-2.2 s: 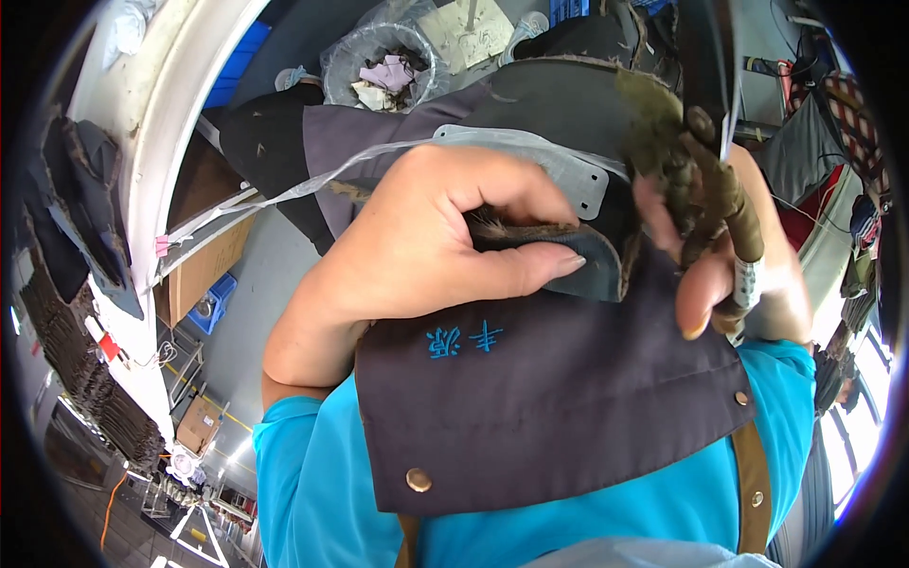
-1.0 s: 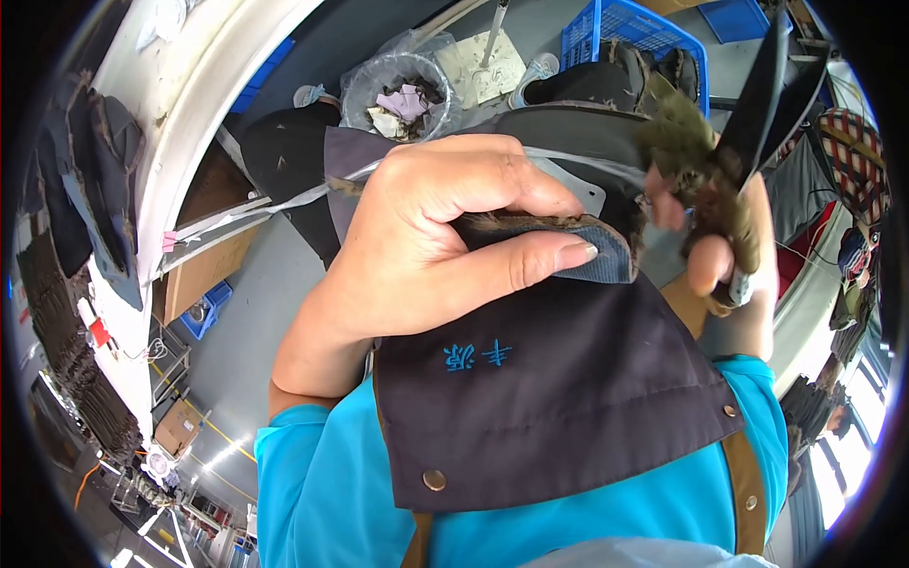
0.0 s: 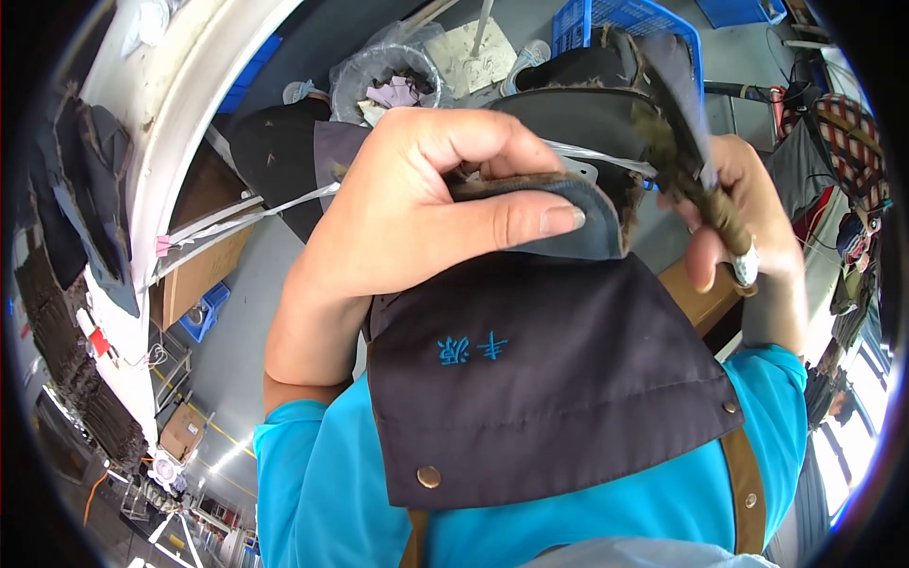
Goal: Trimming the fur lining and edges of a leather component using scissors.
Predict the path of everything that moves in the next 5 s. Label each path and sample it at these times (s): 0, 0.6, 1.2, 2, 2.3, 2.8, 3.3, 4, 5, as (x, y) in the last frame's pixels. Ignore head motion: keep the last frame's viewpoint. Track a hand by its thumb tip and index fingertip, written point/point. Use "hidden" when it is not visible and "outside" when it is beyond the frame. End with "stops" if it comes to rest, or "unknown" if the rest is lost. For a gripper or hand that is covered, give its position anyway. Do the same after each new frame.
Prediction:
scissors with cloth-wrapped handles: (699, 182) (777, 78) (791, 108) (748, 113) (652, 118) (662, 133) (664, 225) (641, 222) (636, 246)
dark grey fur-lined leather piece: (561, 199) (572, 91) (576, 58) (538, 178) (535, 207) (518, 215) (508, 195) stops
left hand: (562, 232)/(555, 188) (428, 86)/(310, 0) outside (571, 194)/(555, 165) (571, 237)/(557, 212) (547, 235)/(546, 216) (531, 221)/(529, 190) (534, 227)/(531, 192) (539, 233)/(531, 199)
right hand: (678, 283)/(661, 184) (692, 122)/(676, 47) (782, 115)/(737, 54) (688, 148)/(673, 89) (603, 245)/(558, 120) (610, 222)/(586, 131) (655, 302)/(673, 211) (643, 263)/(657, 200) (618, 296)/(630, 251)

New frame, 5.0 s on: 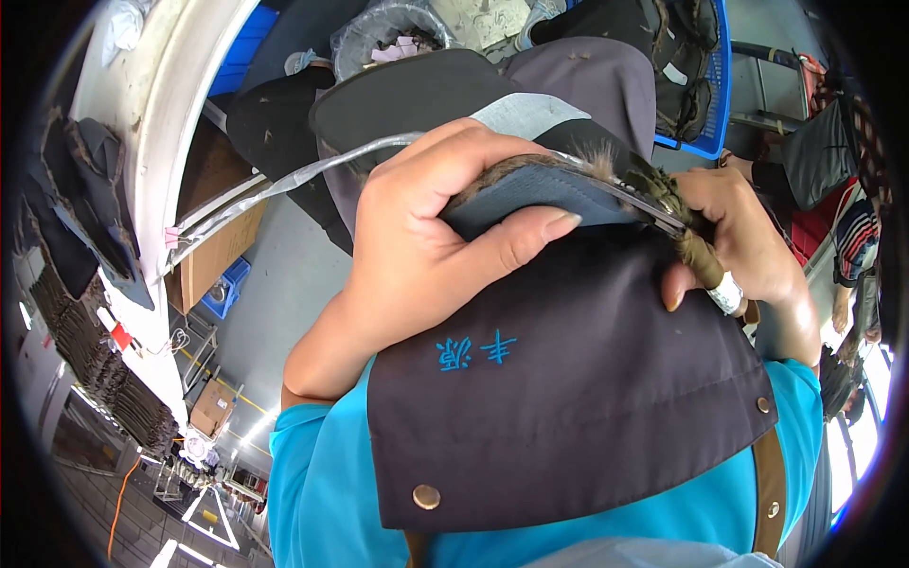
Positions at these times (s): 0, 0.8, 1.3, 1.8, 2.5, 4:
scissors with cloth-wrapped handles: (670, 220) (659, 203) (650, 201) (648, 212) stops
left hand: (557, 208)/(546, 166) (527, 171)/(523, 148) (537, 180)/(533, 154) (536, 181)/(528, 164) (530, 159)/(529, 149) (540, 179)/(539, 164)
right hand: (648, 276)/(663, 225) (654, 234)/(666, 197) (643, 228)/(649, 195) (641, 232)/(645, 202) (620, 287)/(633, 227) (638, 246)/(653, 220)

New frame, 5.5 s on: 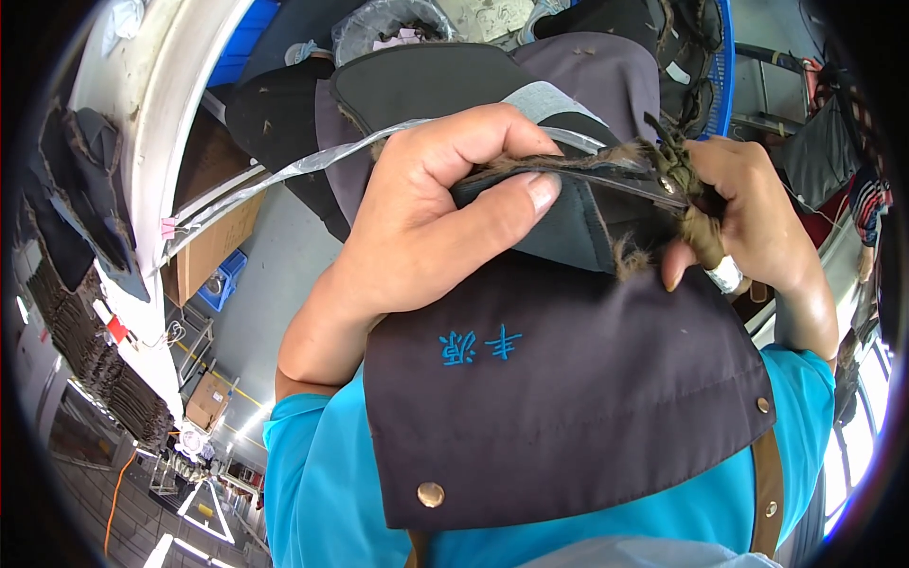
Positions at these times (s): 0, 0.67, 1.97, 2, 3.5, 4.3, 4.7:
scissors with cloth-wrapped handles: (673, 192) (673, 193) (706, 202) (709, 202) (690, 194) (682, 193) (682, 198)
dark grey fur-lined leather piece: (518, 170) (518, 179) (533, 155) (534, 155) (540, 179) (540, 182) (538, 187)
left hand: (548, 184)/(547, 181) (547, 206)/(544, 207) (569, 179)/(572, 141) (573, 179)/(578, 143) (572, 205)/(578, 188) (571, 214)/(568, 203) (560, 219)/(565, 211)
right hand: (677, 225)/(695, 191) (686, 218)/(704, 180) (718, 306)/(701, 231) (711, 302)/(702, 227) (692, 230)/(707, 187) (694, 219)/(708, 178) (700, 222)/(715, 185)

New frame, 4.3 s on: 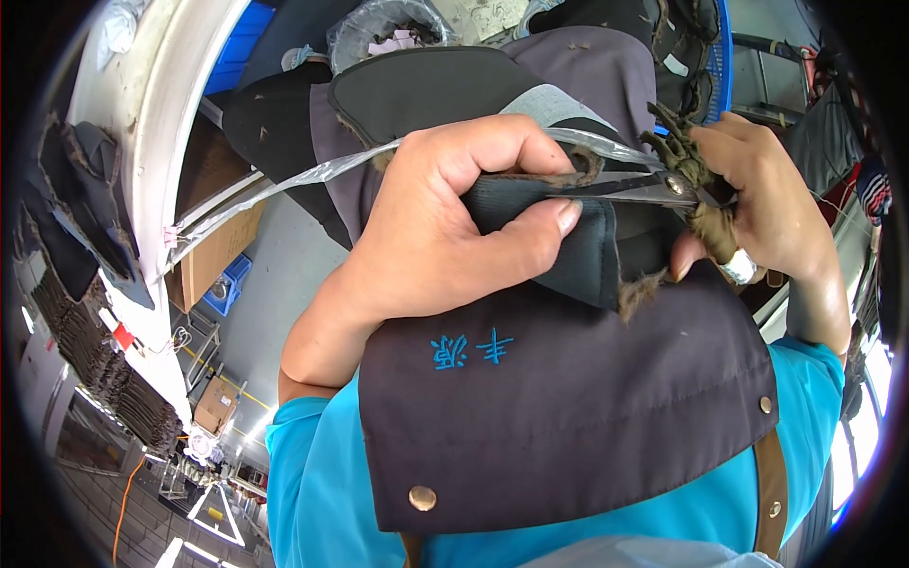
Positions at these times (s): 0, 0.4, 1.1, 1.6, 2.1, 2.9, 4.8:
scissors with cloth-wrapped handles: (677, 187) (678, 193) (683, 198) (672, 194) (673, 194) (671, 116) (655, 50)
dark grey fur-lined leather piece: (525, 182) (523, 187) (525, 192) (521, 199) (519, 195) (545, 212) (116, 101)
left hand: (558, 213)/(554, 202) (547, 218)/(553, 210) (552, 224)/(547, 218) (558, 224)/(556, 218) (553, 222)/(551, 215) (537, 183)/(534, 169) unknown
right hand: (691, 214)/(704, 171) (698, 217)/(711, 178) (697, 221)/(733, 186) (686, 234)/(715, 157) (693, 238)/(717, 174) (614, 209)/(588, 128) (633, 30)/(635, 41)

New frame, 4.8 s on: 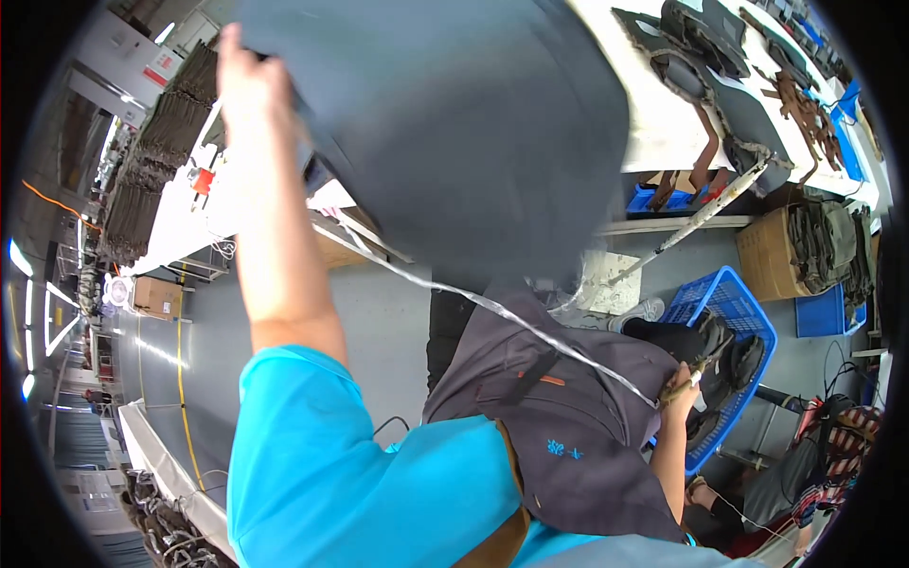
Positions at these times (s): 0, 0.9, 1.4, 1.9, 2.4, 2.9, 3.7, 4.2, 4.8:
scissors with cloth-wrapped handles: (689, 381) (678, 377) (681, 370) (686, 364) (684, 367) (682, 361) (759, 346) (760, 381) (678, 412)
dark grey fur-lined leather piece: (447, 128) (292, 99) (295, 106) stops
dark grey fur-lined leather piece: (703, 35) (703, 35) (703, 35) (703, 14) outside outside (622, 298) (644, 359) (611, 426)
left hand: (272, 39)/(266, 30) (283, 130)/(297, 128) (635, 111)/(636, 89) (721, 57)/(729, 40) outside unknown
right hand: (684, 362)/(680, 370) (674, 362)/(672, 370) (670, 364)/(668, 367) (675, 358)/(673, 359) (676, 360)/(674, 360) (673, 355)/(672, 355) (723, 361)/(730, 327) (709, 387)/(727, 375) (635, 437)/(648, 424)

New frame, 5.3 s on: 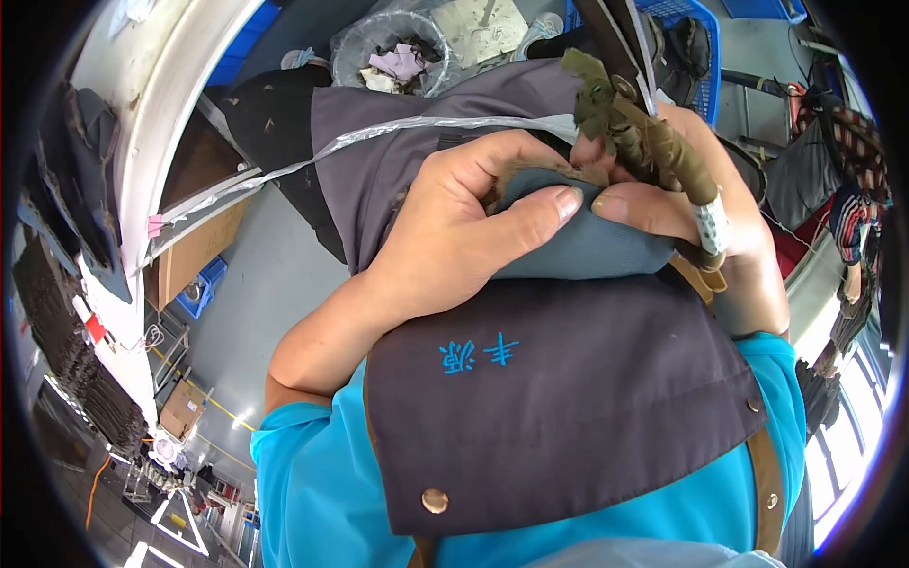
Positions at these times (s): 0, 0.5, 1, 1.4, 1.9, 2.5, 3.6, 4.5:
scissors with cloth-wrapped handles: (642, 121) (766, 157) (698, 221) (681, 218) (675, 213) (677, 215) (678, 194) (675, 203)
dark grey fur-lined leather piece: (582, 227) (608, 206) (624, 202) (617, 211) (609, 210) (612, 215) (636, 197) (623, 157)
left hand: (572, 197)/(570, 186) (565, 228)/(578, 199) (582, 224)/(593, 188) (576, 238)/(593, 196) (576, 227)/(585, 192) (572, 223)/(588, 183) (591, 191)/(596, 150) (589, 162)/(571, 120)
right hand: (601, 214)/(590, 157) (700, 251)/(707, 139) (695, 297)/(710, 197) (677, 260)/(701, 198) (683, 268)/(690, 182) (691, 245)/(708, 209) (664, 243)/(696, 203) (647, 262)/(672, 227)

